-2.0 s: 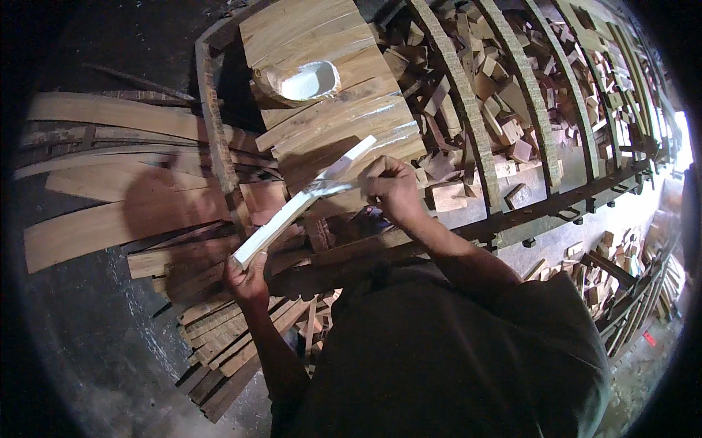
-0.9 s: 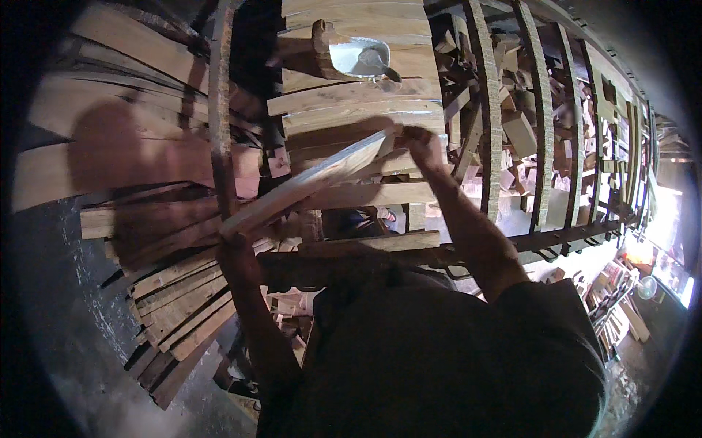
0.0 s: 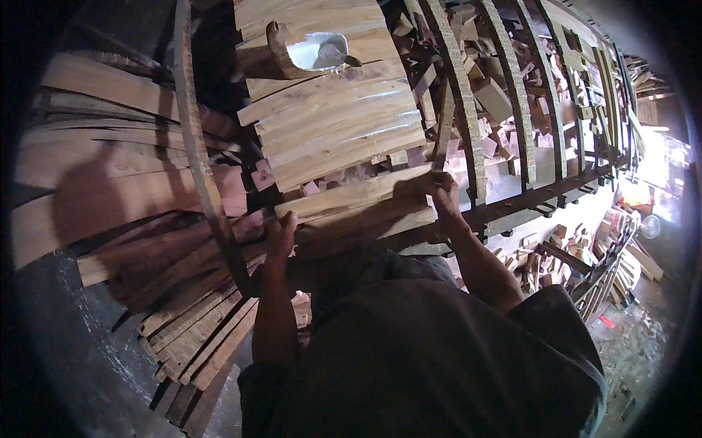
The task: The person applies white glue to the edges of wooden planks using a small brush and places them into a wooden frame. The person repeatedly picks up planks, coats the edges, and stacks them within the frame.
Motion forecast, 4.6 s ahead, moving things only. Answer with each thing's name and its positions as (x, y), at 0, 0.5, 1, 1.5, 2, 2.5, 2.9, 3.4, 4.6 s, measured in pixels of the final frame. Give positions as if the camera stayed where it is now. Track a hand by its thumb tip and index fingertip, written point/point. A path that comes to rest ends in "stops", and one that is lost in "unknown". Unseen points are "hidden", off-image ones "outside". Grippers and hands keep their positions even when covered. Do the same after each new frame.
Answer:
small glue brush: (341, 57) (341, 57) (341, 57) (341, 57) (341, 57) (341, 57) (341, 57) (341, 57) (392, 101)
narrow wooden plank: (353, 193) (353, 174) (358, 185) stops
narrow wooden plank with dark grain: (373, 230) (373, 230) (373, 230) (372, 239) (375, 252) (429, 313) (410, 301) (268, 247) (331, 305)
left hand: (292, 212)/(292, 215) (295, 199)/(283, 202) (291, 208)/(281, 209) (298, 231)/(286, 222) (287, 241)/(270, 227) (283, 300)/(245, 279) (277, 305)/(251, 283) (233, 263)/(233, 256) (275, 275)/(240, 253)
right hand: (427, 185)/(428, 176) (428, 173)/(422, 160) (435, 181)/(430, 175) (432, 191)/(431, 191) (443, 208)/(436, 202) (465, 196)/(455, 172) (438, 181)/(432, 163) (381, 98)/(377, 70) (421, 102)/(414, 104)

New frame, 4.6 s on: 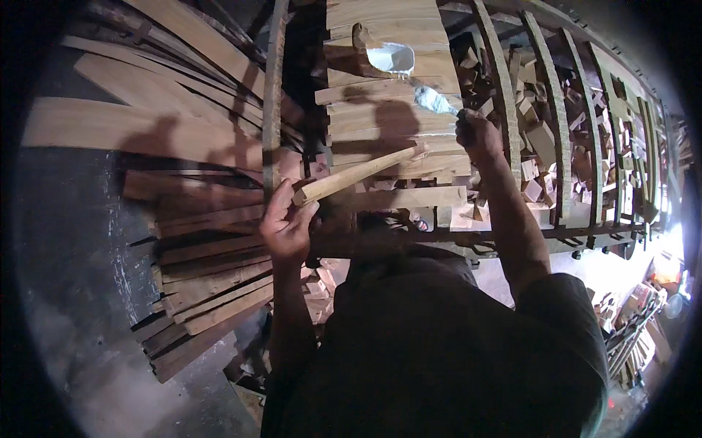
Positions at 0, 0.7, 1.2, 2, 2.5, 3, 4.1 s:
small glue brush: (444, 106) (388, 177) (413, 151) (443, 139) (352, 189) (437, 149) (431, 156)
narrow wooden plank with dark grain: (358, 174) (369, 186) (374, 174) (381, 172) (373, 180) (378, 176) (372, 173)
left hand: (312, 206)/(290, 180) (330, 207)/(301, 175) (321, 203)/(302, 181) (318, 208)/(302, 188) (332, 208)/(314, 182) (327, 210)/(299, 184) (317, 210)/(290, 191)
right hand: (469, 112)/(463, 113) (412, 160)/(418, 163) (433, 146)/(439, 147) (449, 148)/(454, 147) (381, 195)/(393, 192) (449, 150)/(453, 153) (442, 165)/(446, 166)

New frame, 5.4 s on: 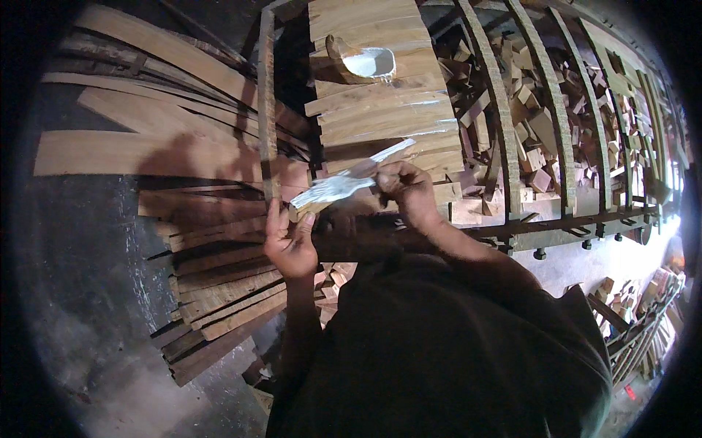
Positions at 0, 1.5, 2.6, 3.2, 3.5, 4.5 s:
small glue brush: (356, 184) (391, 67) stops
narrow wooden plank with dark grain: (353, 175) (331, 173) (395, 205) (395, 190) stops
narrow pale wooden plank with notched end: (439, 194) (439, 194) (439, 194) (439, 194) (396, 210) (393, 206)
left hand: (309, 216)/(277, 197) (285, 215)/(278, 211) (333, 207)/(331, 205) (343, 206)/(335, 197) (342, 215)/(335, 209) (342, 223)/(335, 212)
right hand: (380, 176)/(379, 175) (428, 91)/(433, 82) (463, 204)/(464, 198) (465, 195)/(465, 185) (467, 209)/(467, 206) (467, 206)/(463, 196)

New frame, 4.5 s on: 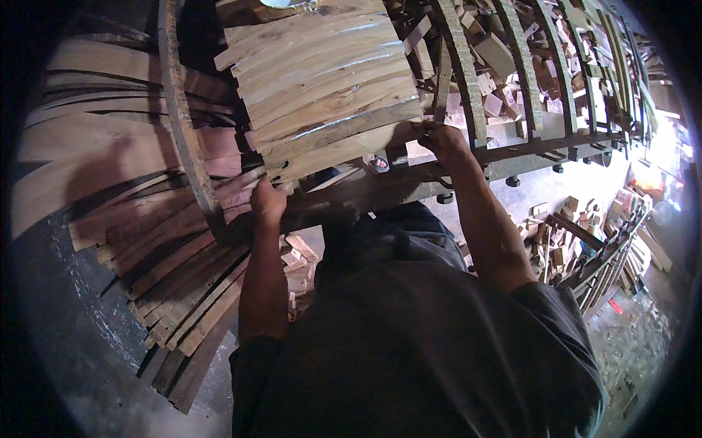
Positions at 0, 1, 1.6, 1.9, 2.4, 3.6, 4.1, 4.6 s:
glue container with handle: (285, 4) (285, 4) (285, 4) (285, 4) (285, 4) outside outside hidden
left hand: (283, 185)/(273, 173) (281, 181)/(271, 174) (253, 148)/(241, 133) (259, 137)/(256, 126) (261, 147)/(251, 137) outside outside (251, 155)/(235, 152)
right hand: (424, 138)/(418, 127) (430, 120)/(425, 122) (425, 74)/(418, 73) (420, 79)/(414, 82) (419, 90)/(417, 94) (441, 88)/(437, 88) (433, 98)/(434, 94) (421, 138)/(424, 139)

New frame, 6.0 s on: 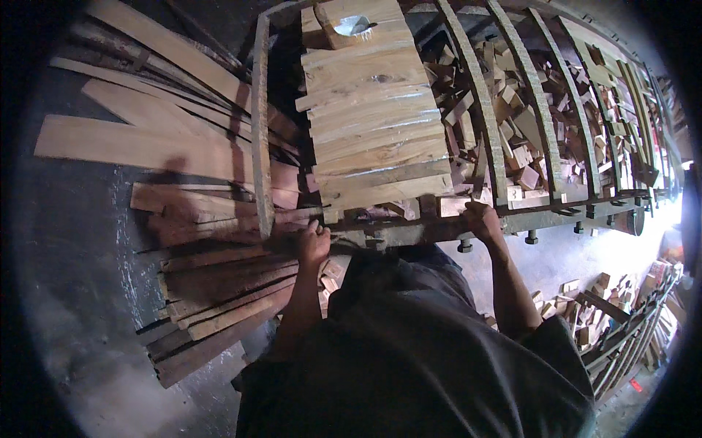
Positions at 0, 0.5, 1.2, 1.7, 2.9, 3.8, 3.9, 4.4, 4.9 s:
wide wooden board: (364, 68) (364, 68) (364, 68) (364, 68) (364, 68) (359, 73) (361, 77) (334, 57) outside
long thin wooden strip: (362, 91) (362, 91) (360, 100) (373, 117) (371, 111) (367, 101) stops
left hand: (327, 229)/(321, 224) (306, 159)/(298, 150) (302, 107)/(292, 108) (303, 142)/(305, 145) (312, 125)/(314, 131) (308, 89)/(312, 95) (306, 89)/(309, 94) (270, 73)/(272, 73) (246, 53)/(240, 36)
right hand: (466, 212)/(467, 210) (449, 163)/(455, 164) (417, 92)/(427, 83) (452, 140)/(458, 140) (445, 103)/(443, 107) (429, 62)/(421, 68) (434, 74)/(429, 77) (425, 94)/(428, 86) (379, 81)/(378, 71)

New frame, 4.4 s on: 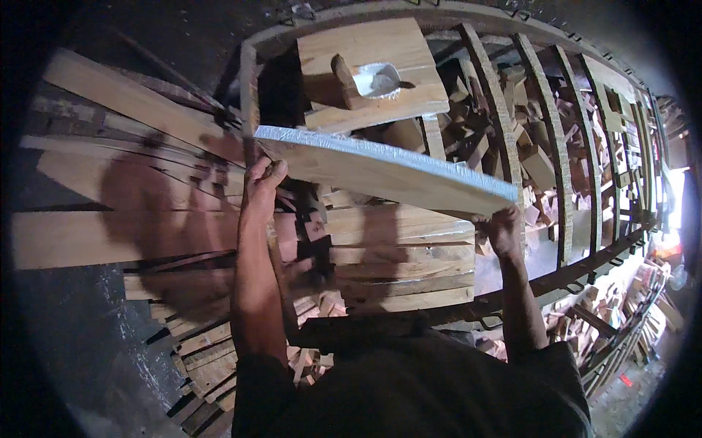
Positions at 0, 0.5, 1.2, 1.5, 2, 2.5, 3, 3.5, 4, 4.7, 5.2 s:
small glue brush: (394, 83) (394, 83) (394, 83) (394, 83) (394, 83) (394, 83) (394, 83) (381, 79) (390, 87) (466, 156) (411, 328)
wide wooden board: (384, 173) (322, 129) (367, 312) (326, 327) (363, 270) (348, 262) (340, 264) (330, 270) (330, 273) (368, 293) (380, 311)
left hand: (278, 165)/(279, 156) (293, 277)/(259, 218) (303, 321)/(305, 311) (316, 320)/(316, 312) (316, 287)/(318, 249) (246, 288)/(226, 263) (258, 297)/(250, 281) (269, 321)/(269, 307) (266, 322)/(274, 311) (293, 310)/(286, 294) (309, 317)/(303, 302)
right hand: (477, 211)/(479, 195) (460, 260)/(455, 233) (465, 269)/(474, 250) (385, 333)/(379, 298) (367, 266)/(361, 254) (363, 259)/(363, 241) (425, 144)/(425, 125) (400, 81)/(396, 76) (399, 72)/(401, 74) (498, 148)/(493, 151) (434, 308)/(443, 308)

